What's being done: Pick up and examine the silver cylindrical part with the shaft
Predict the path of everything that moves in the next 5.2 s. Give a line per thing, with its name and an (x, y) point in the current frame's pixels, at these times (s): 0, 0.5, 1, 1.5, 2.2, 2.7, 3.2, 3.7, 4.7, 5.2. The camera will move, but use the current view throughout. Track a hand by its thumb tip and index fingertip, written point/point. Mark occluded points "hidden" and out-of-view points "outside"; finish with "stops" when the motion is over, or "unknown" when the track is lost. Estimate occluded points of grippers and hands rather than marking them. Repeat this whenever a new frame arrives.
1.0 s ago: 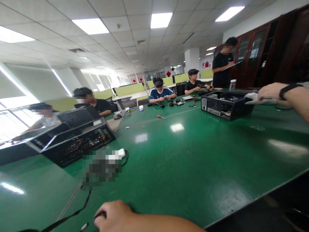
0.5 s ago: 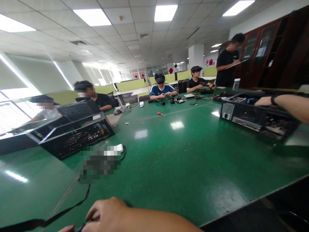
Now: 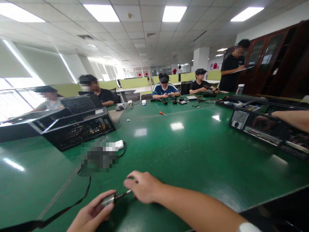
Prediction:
silver cylindrical part with dark shaft: (109, 200) (166, 158) (167, 159) (167, 160) (166, 159) stops
left hand: (121, 199)/(123, 189) (170, 160)/(169, 154) (170, 162)/(170, 157) (170, 162)/(170, 157) (170, 162)/(170, 156) (170, 162)/(170, 156) (169, 161)/(169, 156) stops
right hand: (125, 184)/(126, 181) (175, 153)/(173, 147) (172, 161)/(170, 157) (172, 161)/(170, 161) (172, 161)/(170, 161) (173, 161)/(171, 161) (174, 160)/(172, 160) (175, 160)/(173, 160) (177, 159)/(175, 158) (177, 158)/(176, 157)

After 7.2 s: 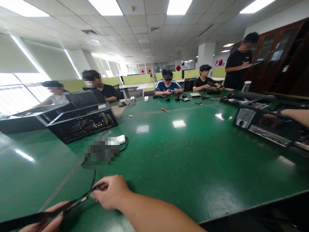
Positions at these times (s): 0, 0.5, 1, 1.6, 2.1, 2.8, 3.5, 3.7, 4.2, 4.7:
silver cylindrical part with dark shaft: (60, 213) (61, 217) (124, 180) (169, 153) stops
right hand: (85, 202)/(90, 191) (77, 218)/(86, 202) (124, 190)/(125, 178) (180, 153)/(178, 144) (177, 156)/(174, 152) (176, 156)/(173, 156) (176, 155)/(173, 154) stops

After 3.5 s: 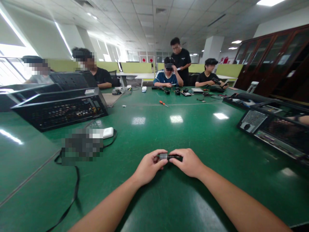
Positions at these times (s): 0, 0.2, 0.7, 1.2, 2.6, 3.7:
right hand: (171, 160)/(167, 158) (171, 160)/(168, 158) (172, 159)/(168, 158) (173, 159)/(169, 157) (177, 157)/(173, 155) (179, 156)/(175, 155)

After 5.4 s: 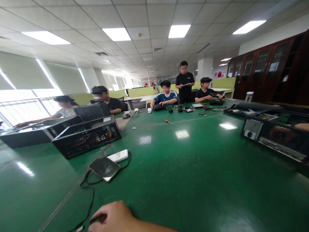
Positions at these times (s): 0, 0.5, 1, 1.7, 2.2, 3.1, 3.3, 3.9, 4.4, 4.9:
silver cylindrical part with dark shaft: hidden hidden (140, 198) (173, 172) stops

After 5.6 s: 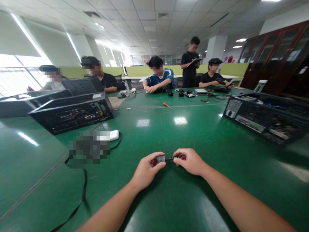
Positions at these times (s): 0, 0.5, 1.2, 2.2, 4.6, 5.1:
silver cylindrical part with dark shaft: (162, 159) (162, 159) (162, 159) (161, 159) outside outside
right hand: (175, 161)/(172, 159) (175, 161)/(173, 159) (177, 161)/(175, 159) (189, 156)/(188, 155) (48, 229)/(44, 219) outside/(48, 224)

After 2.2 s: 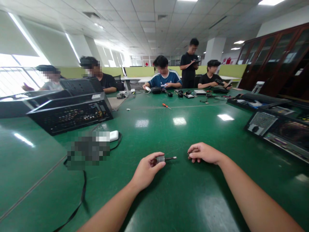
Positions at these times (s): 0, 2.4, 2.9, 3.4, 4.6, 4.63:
silver cylindrical part with dark shaft: (161, 159) outside outside (118, 211) (161, 163) (161, 163)
right hand: (189, 157)/(187, 155) (47, 230)/(43, 221) outside/(47, 226) (126, 211)/(127, 203) (167, 165)/(164, 161) (167, 165)/(164, 162)

